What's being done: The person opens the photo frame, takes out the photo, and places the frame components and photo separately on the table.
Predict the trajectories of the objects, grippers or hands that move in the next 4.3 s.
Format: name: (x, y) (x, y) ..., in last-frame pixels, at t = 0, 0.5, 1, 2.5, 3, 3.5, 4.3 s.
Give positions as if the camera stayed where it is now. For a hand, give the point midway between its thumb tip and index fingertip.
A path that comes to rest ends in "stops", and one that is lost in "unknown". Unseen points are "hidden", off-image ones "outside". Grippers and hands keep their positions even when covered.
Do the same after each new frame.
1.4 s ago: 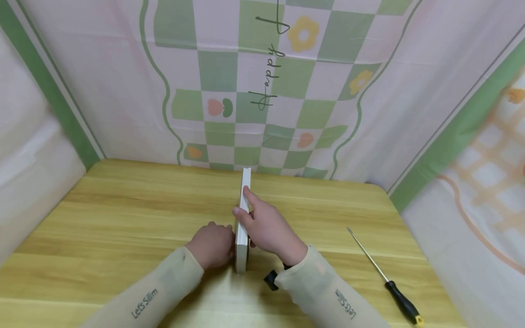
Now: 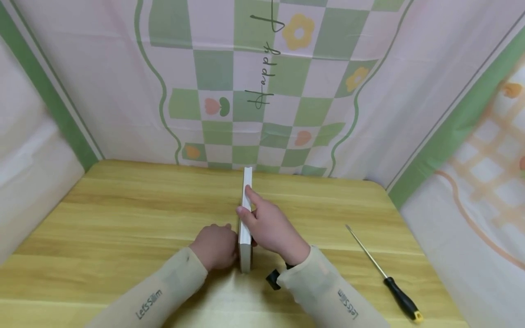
left hand: (244, 250) (250, 246) (252, 193) (264, 210) (262, 211) (256, 209) (244, 212)
right hand: (252, 197) (254, 197) (254, 196) (281, 211) (278, 212) (272, 214) (273, 216)

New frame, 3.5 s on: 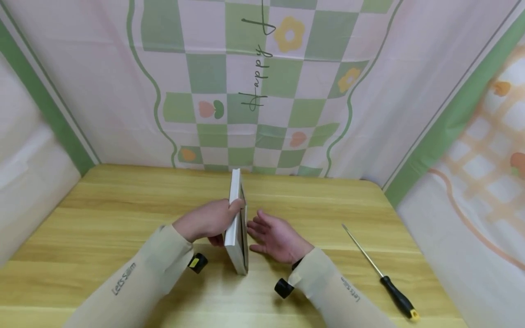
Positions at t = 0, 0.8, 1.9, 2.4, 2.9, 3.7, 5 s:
white photo frame: (238, 223) (233, 223) (228, 223) (227, 225) (227, 226) (229, 232) (236, 233)
left hand: (251, 211) (239, 214) (232, 206) (229, 207) (224, 214) (216, 224) (225, 219)

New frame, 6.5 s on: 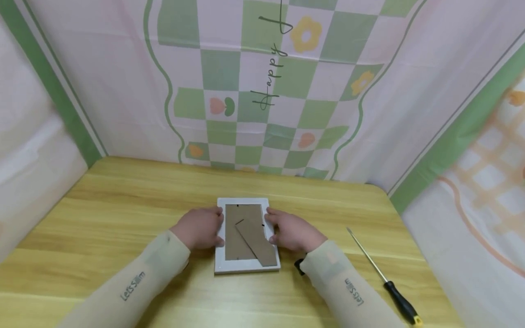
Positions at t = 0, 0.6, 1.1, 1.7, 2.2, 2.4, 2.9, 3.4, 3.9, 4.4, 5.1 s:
left hand: (232, 231) (230, 240) (232, 238) (233, 243) (238, 247) (237, 246) (237, 248) (237, 253) (240, 265) (241, 269) (232, 222)
right hand: (278, 226) (266, 277) (260, 279) (270, 262) (276, 254) (280, 246) (283, 260) (283, 264) (294, 257) stops

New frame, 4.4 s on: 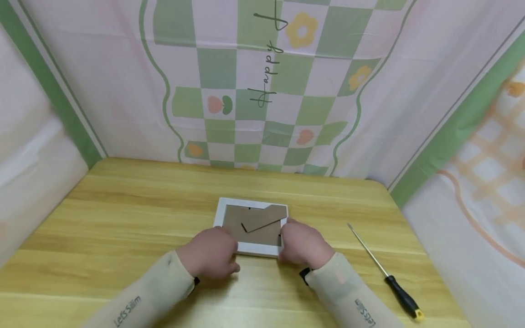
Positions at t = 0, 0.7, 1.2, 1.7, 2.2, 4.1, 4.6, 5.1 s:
black-handled screwdriver: (387, 275) (387, 275) (387, 275) (387, 275) (387, 275) hidden (367, 253) (365, 241)
left hand: (241, 265) (232, 219) (230, 224) (230, 229) (230, 235) stops

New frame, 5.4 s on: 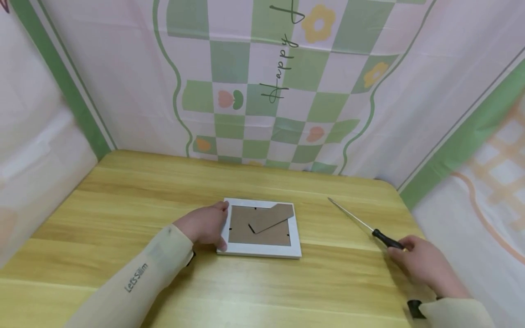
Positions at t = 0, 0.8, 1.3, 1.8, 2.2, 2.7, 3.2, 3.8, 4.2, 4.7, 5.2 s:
black-handled screwdriver: (373, 231) (381, 217) (383, 216) (367, 214) (345, 212) (320, 217) (298, 221) (289, 222) (285, 222) stops
right hand: (403, 247) (425, 229) (431, 226) (414, 224) (394, 217) (371, 217) (350, 216) (339, 216) (336, 216) stops

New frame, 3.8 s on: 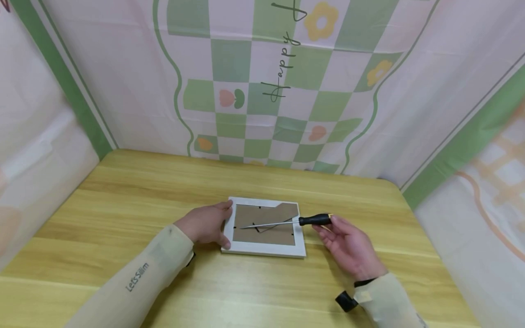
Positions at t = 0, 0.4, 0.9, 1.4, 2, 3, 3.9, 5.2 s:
right hand: (341, 217) (338, 216) (337, 213) (336, 214) (336, 215) (334, 214) (330, 214) (330, 212)

